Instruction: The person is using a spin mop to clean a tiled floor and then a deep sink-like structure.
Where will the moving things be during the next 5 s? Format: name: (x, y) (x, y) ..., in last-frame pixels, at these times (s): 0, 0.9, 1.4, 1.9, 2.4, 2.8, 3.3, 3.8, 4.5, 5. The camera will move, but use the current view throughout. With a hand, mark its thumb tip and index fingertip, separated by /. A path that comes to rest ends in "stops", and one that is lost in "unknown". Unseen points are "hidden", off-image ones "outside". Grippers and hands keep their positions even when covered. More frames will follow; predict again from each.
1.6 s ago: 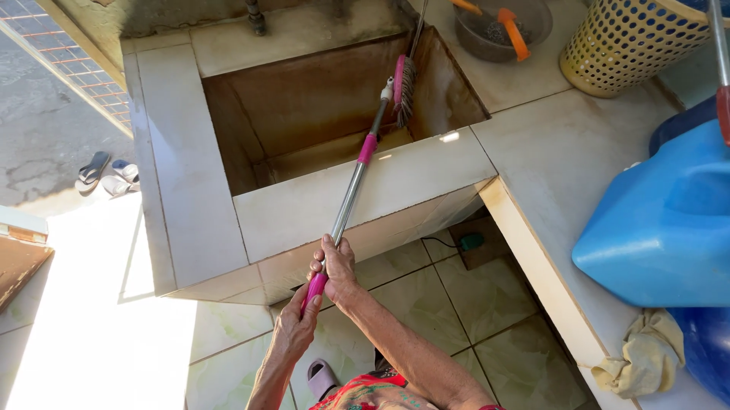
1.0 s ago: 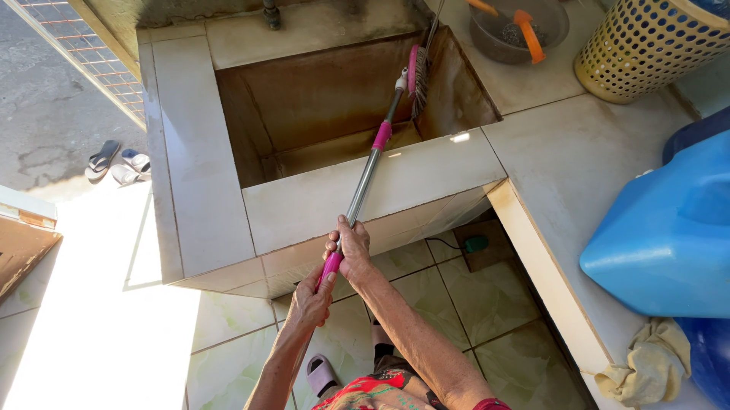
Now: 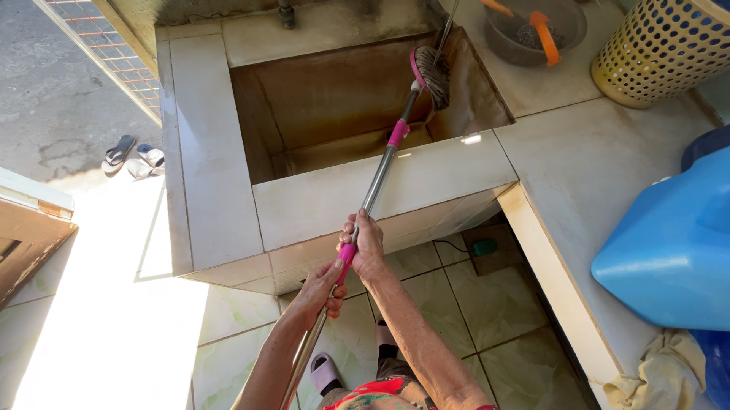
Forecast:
pink spin mop with metal handle: (374, 190) (337, 211) (339, 204) (343, 214) (353, 210) (374, 200) (369, 206) (372, 212) (360, 206) (364, 200)
left hand: (340, 259)/(345, 270) (293, 295)/(287, 287) (295, 295)/(289, 283) (308, 307)/(293, 287) (303, 316)/(302, 285) (335, 293)/(324, 264) (331, 313)/(322, 275) (331, 318)/(322, 292) (328, 311)/(312, 287) (338, 285)/(328, 266)
right hand: (363, 208)/(353, 217) (319, 236)/(305, 249) (318, 237)/(306, 250) (329, 244)/(318, 258) (343, 227)/(332, 235) (374, 211)/(356, 224) (369, 220)/(350, 225) (373, 219)/(358, 226) (365, 210)/(339, 220) (372, 206)/(343, 213)

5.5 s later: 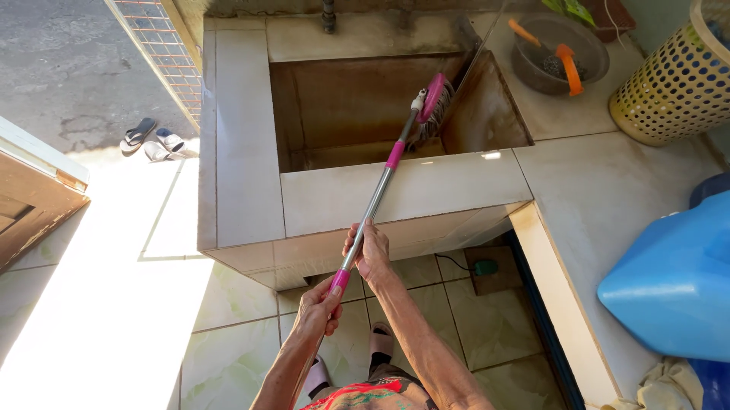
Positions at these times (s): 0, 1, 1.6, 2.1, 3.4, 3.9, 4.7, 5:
pink spin mop with metal handle: (373, 206) (392, 209) (370, 222) (375, 227) (383, 220) (384, 224) (403, 230) (401, 221)
left hand: (340, 287)/(343, 276) (346, 284)/(364, 283) (321, 303)/(323, 291) (323, 303)/(327, 296) (332, 293)/(353, 301) (348, 303)/(346, 288) (361, 314)/(353, 290) (371, 305)/(364, 284)
right hand: (370, 217)/(355, 228) (385, 216)/(375, 225) (358, 232)/(351, 243) (359, 238)/(353, 248) (371, 231)/(366, 236) (374, 232)/(370, 238) (398, 237)/(382, 242) (397, 225)/(382, 234)

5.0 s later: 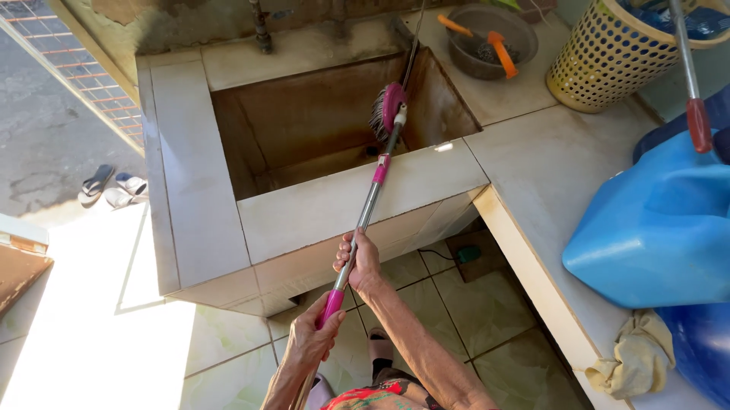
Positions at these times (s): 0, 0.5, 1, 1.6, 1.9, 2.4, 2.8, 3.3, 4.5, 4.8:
left hand: (342, 311)/(335, 290) (339, 311)/(335, 292) (354, 315)/(338, 283) (340, 311)/(348, 294) (344, 320)/(340, 297) (331, 342)/(317, 302) (337, 344)/(320, 303) (329, 355)/(315, 306) (341, 348)/(326, 307) (339, 352)/(329, 308)
right hand: (361, 227)/(348, 238) (366, 229)/(352, 240) (375, 226)/(360, 237) (377, 216)/(358, 223) (370, 222)/(354, 228) (357, 228)/(342, 241) (366, 225)/(349, 240) (350, 231)/(344, 238) (363, 230)/(356, 245) (355, 234)/(354, 245)

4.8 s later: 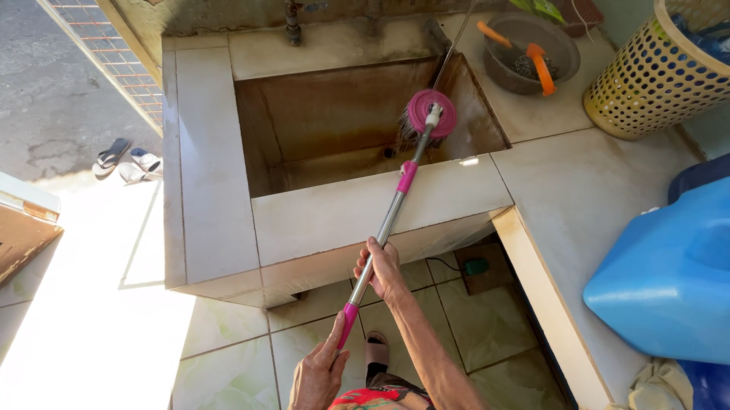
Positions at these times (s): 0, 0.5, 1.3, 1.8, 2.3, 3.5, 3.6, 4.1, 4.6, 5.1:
pink spin mop with metal handle: (382, 236) (398, 215) (406, 223) (403, 225) (392, 229) (372, 233) (373, 232) (375, 225) (369, 230) (366, 231)
left hand: (347, 354)/(340, 310) (367, 340)/(353, 299) (370, 344)/(361, 296) (378, 342)/(364, 308) (357, 339)/(350, 316) (329, 349)/(315, 317) (326, 348)/(313, 314) (336, 339)/(323, 306) (326, 347)/(314, 311) (329, 321)/(329, 308)
right hand: (372, 236)/(369, 247) (398, 212)/(387, 228) (401, 221)/(391, 235) (402, 222)/(391, 242) (387, 230)/(372, 243) (365, 238)/(354, 254) (366, 238)/(353, 255) (368, 231)/(356, 250) (361, 236)/(354, 255) (357, 240)/(345, 256)

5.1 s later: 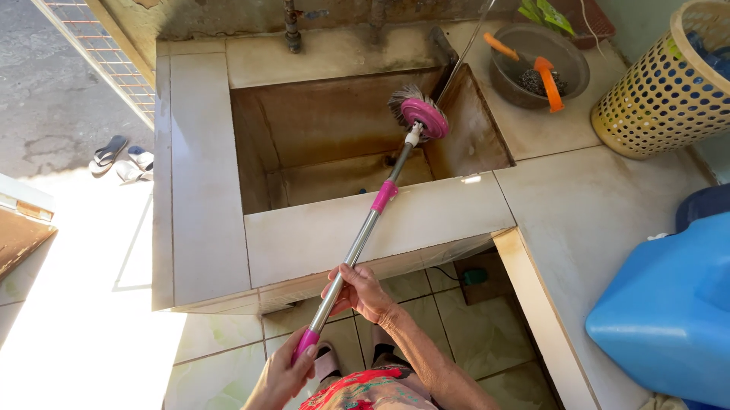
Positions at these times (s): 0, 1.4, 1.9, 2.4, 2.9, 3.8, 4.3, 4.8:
pink spin mop with metal handle: (355, 253) (361, 243) (374, 246) (369, 245) (362, 252) (368, 252) (366, 239) (366, 241)
left hand: (313, 348)/(315, 332) (336, 328)/(324, 303) (345, 328)/(346, 310) (338, 328)/(333, 306) (325, 335)/(324, 312) (324, 327)/(320, 313) (321, 326)/(313, 298) (321, 328)/(314, 299)
right hand: (345, 263)/(332, 279) (356, 257)/(341, 270) (372, 253)/(356, 261) (361, 250)/(352, 258) (349, 256)/(347, 263) (359, 250)/(354, 262) (370, 234)/(352, 243) (371, 234)/(353, 244)

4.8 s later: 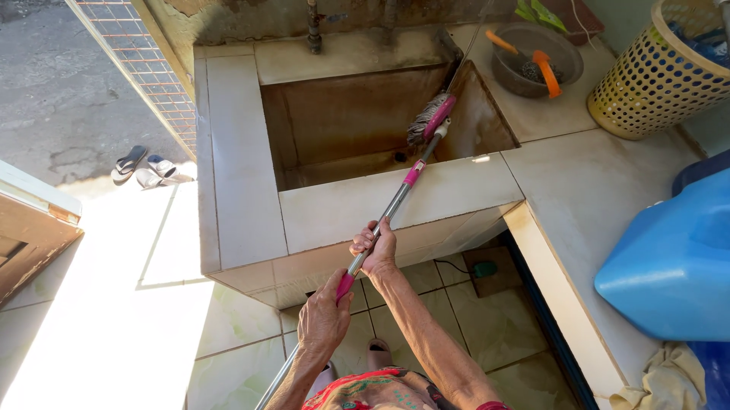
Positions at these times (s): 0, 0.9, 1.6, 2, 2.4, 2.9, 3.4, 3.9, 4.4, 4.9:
pink spin mop with metal handle: (387, 218) (392, 214) (393, 209) (388, 220) (392, 219) (383, 226) (382, 224) (396, 210) (397, 206) (386, 209)
left hand: (350, 294)/(342, 268) (360, 289)/(353, 259) (357, 285)/(353, 252) (344, 309)/(351, 271) (350, 294)/(340, 267) (340, 308)/(344, 303) (335, 308)/(337, 296) (355, 284)/(356, 279) (356, 281)/(355, 273) (343, 289)/(334, 274)
right hand: (389, 217)/(372, 225) (379, 227)/(367, 237) (380, 223)/(369, 228) (376, 231)/(366, 242) (389, 227)/(372, 238) (378, 237)/(360, 251) (371, 235)/(361, 244) (384, 225)/(370, 238) (382, 227)/(370, 237) (365, 227)/(376, 229)

